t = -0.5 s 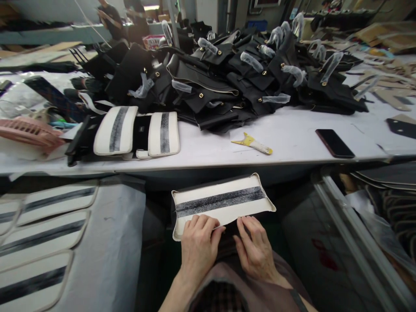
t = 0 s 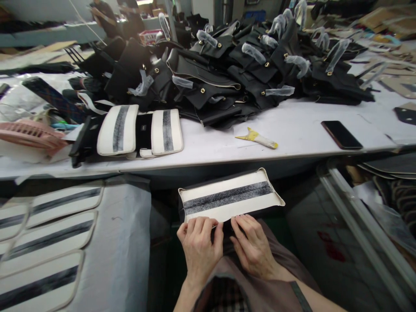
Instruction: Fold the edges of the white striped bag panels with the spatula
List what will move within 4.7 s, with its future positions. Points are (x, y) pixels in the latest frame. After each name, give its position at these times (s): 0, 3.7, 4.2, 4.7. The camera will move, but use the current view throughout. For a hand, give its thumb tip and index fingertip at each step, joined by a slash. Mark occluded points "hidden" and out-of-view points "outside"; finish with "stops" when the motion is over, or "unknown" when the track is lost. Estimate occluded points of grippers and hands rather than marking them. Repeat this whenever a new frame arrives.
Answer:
black bag with white striped panel: (229, 198) (244, 197) (239, 198) (239, 197)
yellow spatula with taped handle: (257, 138) hidden hidden (293, 191)
left hand: (218, 223)/(218, 227) (335, 186)/(305, 198) (316, 196)/(287, 204) (312, 198)/(285, 204)

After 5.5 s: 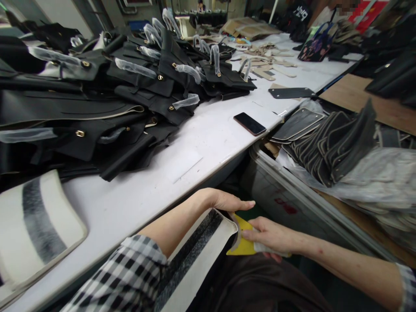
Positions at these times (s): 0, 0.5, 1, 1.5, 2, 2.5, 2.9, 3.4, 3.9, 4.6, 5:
black bag with white striped panel: (190, 260) (193, 250) (191, 252) (185, 260) (184, 274) (190, 265) (191, 263) (186, 264) (185, 265) (186, 261) (188, 263)
yellow spatula with taped handle: (248, 244) (244, 246) (241, 245) (233, 244) (229, 256) (264, 236) (233, 212) (233, 213) (216, 199) hidden hidden
left hand: (259, 204)/(245, 209) (256, 209)/(246, 210) (254, 209)/(243, 209) (235, 199)/(229, 198) (230, 217)/(218, 211) (224, 216)/(218, 207) (224, 218)/(220, 207) (205, 201)/(205, 196) (200, 206)/(204, 202) (201, 207)/(206, 208) (201, 206)/(205, 208)
right hand: (241, 232)/(248, 242) (235, 233)/(242, 246) (231, 233)/(241, 247) (223, 230)/(233, 251) (225, 233)/(221, 263) (249, 230)/(251, 245) (226, 218)/(221, 217) (224, 217)/(218, 217) (213, 205)/(211, 213) unknown

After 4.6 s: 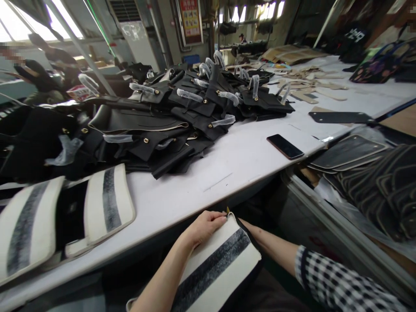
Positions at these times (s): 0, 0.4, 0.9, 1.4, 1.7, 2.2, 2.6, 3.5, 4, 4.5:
black bag with white striped panel: (209, 269) (211, 272) (211, 268) (214, 266) (213, 267) (213, 267) (218, 263) (210, 271) (210, 268) (231, 248)
yellow spatula with taped handle: hidden hidden (256, 222) (238, 211) (238, 212) (238, 214) (241, 216) (250, 234) (244, 213) (236, 207)
left hand: (229, 220)/(232, 222) (229, 220)/(231, 222) (230, 220)/(223, 205) (229, 220)/(228, 212) (229, 219)/(227, 222) (229, 217)/(224, 227) (230, 218)/(226, 228) (232, 216)/(234, 224) (231, 217)/(236, 222) (236, 218)/(234, 230)

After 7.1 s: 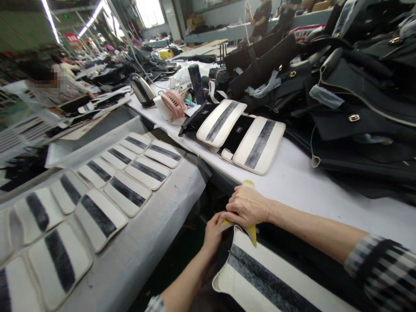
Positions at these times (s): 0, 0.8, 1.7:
black bag with white striped panel: (280, 290) (281, 294) (288, 310)
yellow spatula with taped handle: (245, 222) (247, 226) (258, 248)
left hand: (224, 210)/(227, 212) (236, 236)/(237, 234) (237, 239)/(239, 246)
right hand: (221, 217)/(235, 215) (223, 217)/(236, 216) (231, 224)/(246, 232)

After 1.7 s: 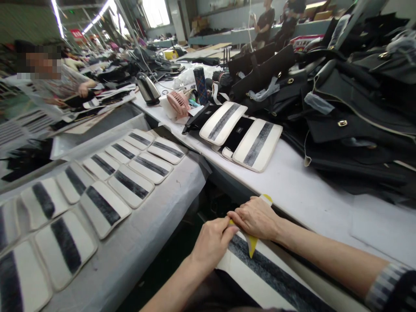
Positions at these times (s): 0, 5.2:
yellow spatula with taped handle: (254, 234) (201, 277)
right hand: (230, 213)/(243, 221) (207, 253)/(197, 255)

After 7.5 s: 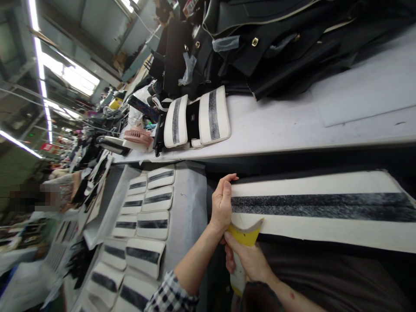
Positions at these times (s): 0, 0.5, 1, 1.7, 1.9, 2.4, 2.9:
black bag with white striped panel: (318, 208) (287, 212) (322, 229) (305, 217) (305, 213) stops
yellow spatula with taped handle: (242, 250) (241, 259) (234, 274) outside outside outside outside
left hand: (226, 183)/(235, 177) (251, 189)/(241, 170) (249, 189)/(237, 165) (225, 225)/(220, 205) (225, 217)/(220, 198) (224, 190)/(228, 180) (225, 190)/(231, 183)
right hand: (225, 233)/(224, 246) (230, 247)/(232, 254) (229, 265)/(228, 263) outside unknown

